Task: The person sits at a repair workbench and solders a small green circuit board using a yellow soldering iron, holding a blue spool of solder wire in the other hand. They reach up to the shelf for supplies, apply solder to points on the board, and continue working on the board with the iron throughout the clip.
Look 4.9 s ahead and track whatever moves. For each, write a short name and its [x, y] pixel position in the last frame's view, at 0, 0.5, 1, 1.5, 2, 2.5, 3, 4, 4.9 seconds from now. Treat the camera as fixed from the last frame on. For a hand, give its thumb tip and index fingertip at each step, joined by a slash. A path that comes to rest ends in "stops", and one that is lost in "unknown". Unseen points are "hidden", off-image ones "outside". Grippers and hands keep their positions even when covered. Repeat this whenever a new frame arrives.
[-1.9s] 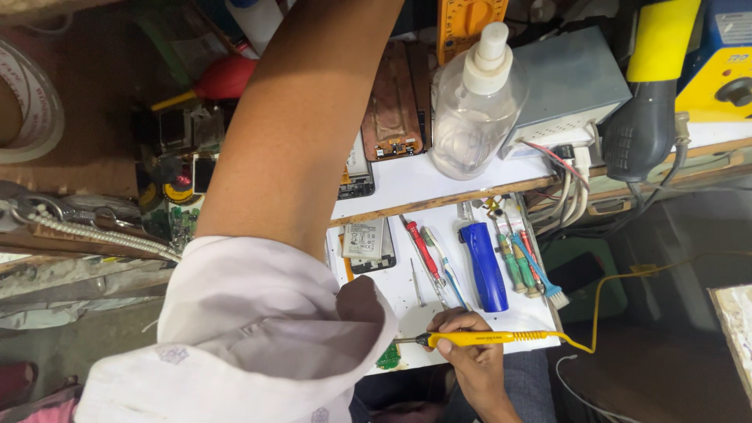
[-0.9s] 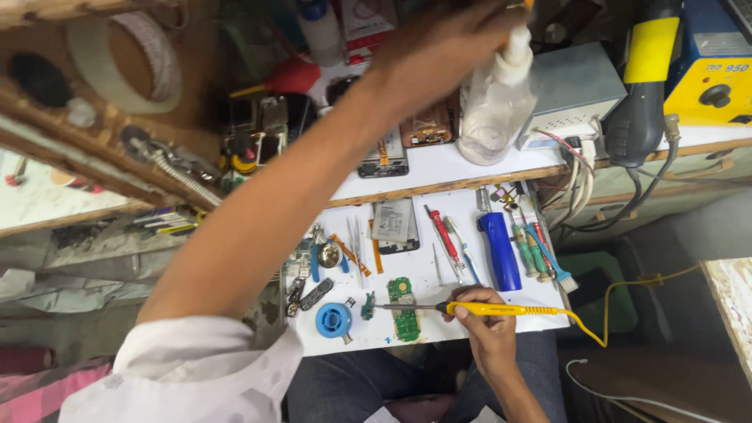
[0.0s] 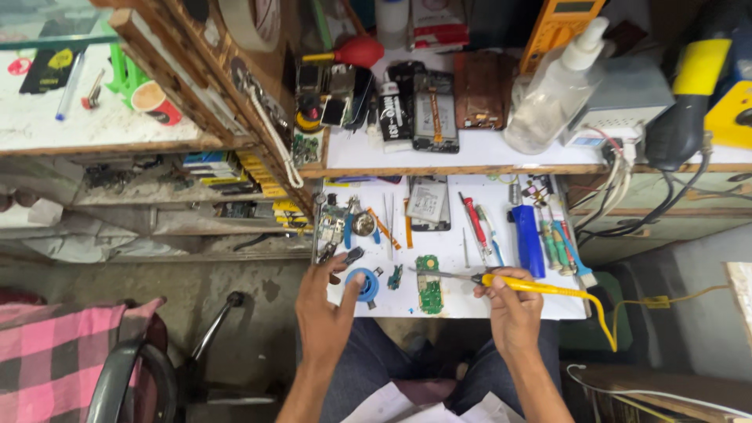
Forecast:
yellow soldering iron: [512, 283] [534, 294] [503, 303] [484, 314] [474, 319] [473, 318] [473, 317] [475, 317] [480, 319]
left hand: [363, 277]/[347, 257] [371, 291]/[358, 261] [377, 301]/[352, 267] [366, 307]/[355, 273] stops
right hand: [499, 280]/[499, 273] [525, 288]/[525, 285] [486, 305]/[490, 294] [460, 312]/[470, 303] [452, 317]/[462, 307] [450, 316]/[460, 306] [449, 315]/[459, 305] [451, 314]/[462, 304] [456, 316]/[466, 305]

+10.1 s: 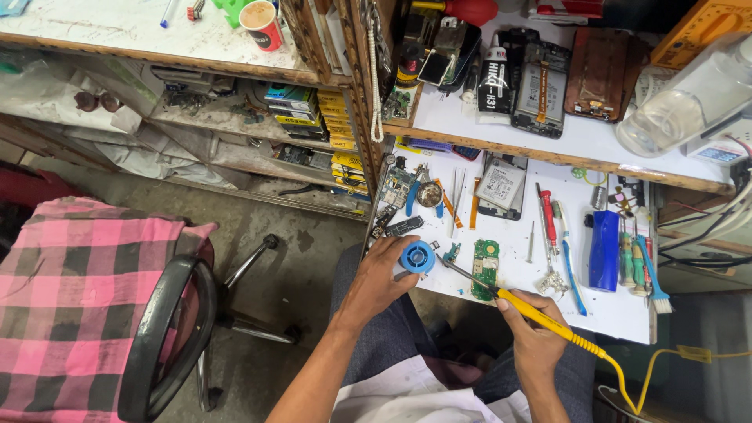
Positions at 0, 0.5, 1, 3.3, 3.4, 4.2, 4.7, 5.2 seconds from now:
yellow soldering iron: [529, 311] [526, 311] [536, 313] [550, 313] [549, 313] [538, 309] stops
opened phone with orange flex cable: [541, 89] [541, 89] [541, 89] [541, 89] [541, 89] [541, 89] [538, 74] [525, 50]
left hand: [415, 273]/[414, 238] [417, 275]/[416, 240] [415, 276]/[408, 234] outside unknown
right hand: [503, 302]/[515, 294] [500, 302]/[513, 295] [512, 302]/[522, 296] [525, 302]/[539, 298] [525, 303]/[538, 298] [516, 300]/[528, 292] stops

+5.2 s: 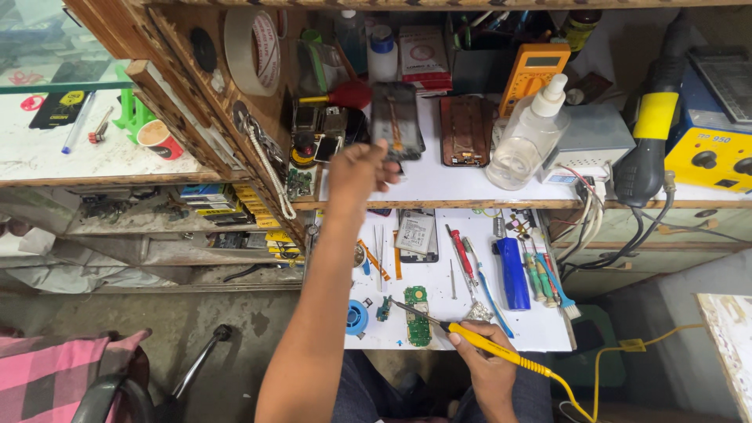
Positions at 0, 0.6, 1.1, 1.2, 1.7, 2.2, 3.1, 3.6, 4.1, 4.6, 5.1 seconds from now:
yellow soldering iron: [476, 340] [475, 339] [475, 340] [476, 340] [475, 340] [477, 343] [497, 323] [494, 324] [492, 325] [490, 325] [484, 325]
opened phone with orange flex cable: [397, 121] [423, 150] stops
black HIKO glue tube: [380, 148] [381, 150] [356, 143] [351, 134] [390, 144] [387, 153] stops
left hand: [384, 142]/[387, 158] [399, 183]/[379, 167] [345, 148]/[345, 142] [331, 137]/[332, 134] [377, 172]/[373, 170] [386, 197]/[379, 185] [356, 343]/[327, 308] [362, 337]/[339, 300] [354, 343]/[343, 309] [360, 341]/[347, 306] [355, 340]/[350, 304]
right hand: [456, 337]/[464, 326] [454, 338]/[464, 327] [455, 338]/[464, 327] [455, 338]/[464, 327] [454, 338]/[464, 328] [455, 339]/[464, 329] [476, 323]/[480, 312] [476, 322]/[480, 315] [473, 324]/[477, 317] [471, 324]/[475, 317] [463, 326]/[468, 317]

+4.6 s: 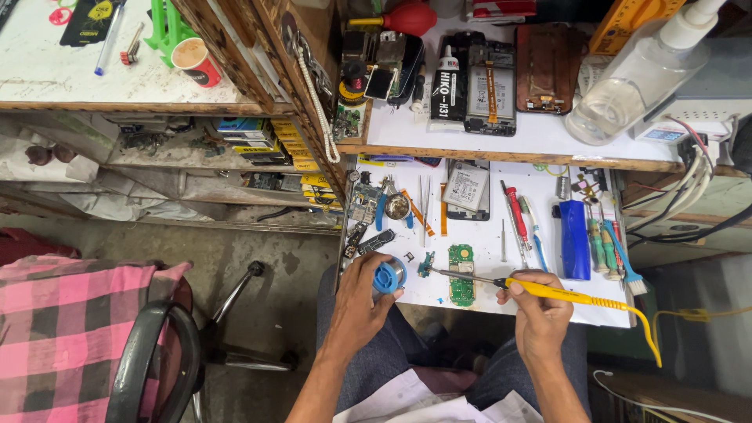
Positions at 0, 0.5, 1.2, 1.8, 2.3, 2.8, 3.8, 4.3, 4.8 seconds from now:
yellow soldering iron: [537, 289] [530, 289] [517, 283] [519, 289] [511, 288] [508, 286] stops
right hand: [515, 286]/[520, 279] [507, 288]/[513, 279] [494, 280]/[500, 271] [496, 285]/[500, 276] [486, 287]/[491, 276] [484, 285]/[489, 275] stops

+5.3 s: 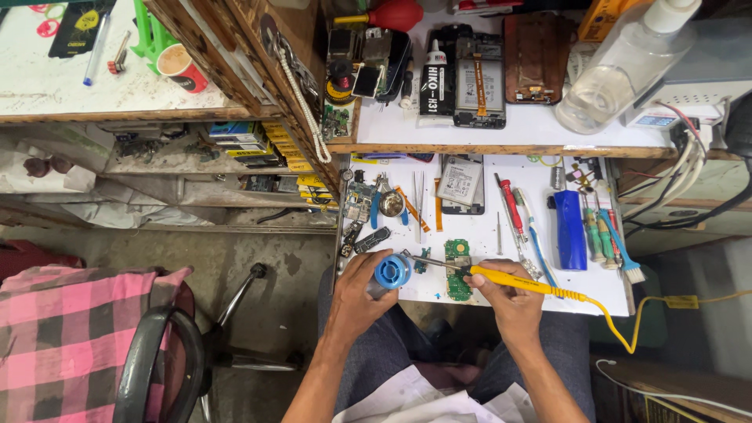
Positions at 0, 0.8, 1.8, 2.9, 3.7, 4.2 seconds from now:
yellow soldering iron: [502, 277] [569, 265] [661, 298] [585, 324] [571, 321] [566, 318]
blue solder wire spool: [391, 271] [389, 253] stops
left hand: [393, 285]/[388, 249] [390, 270]/[376, 234] [390, 275]/[373, 237] [461, 308]/[454, 281] [466, 312]/[454, 269] [466, 310]/[454, 267]
right hand: [479, 277]/[484, 266] [594, 264]/[582, 259] [681, 291]/[662, 283] [543, 307]/[555, 301] [529, 301]/[541, 297] [527, 300]/[538, 296]

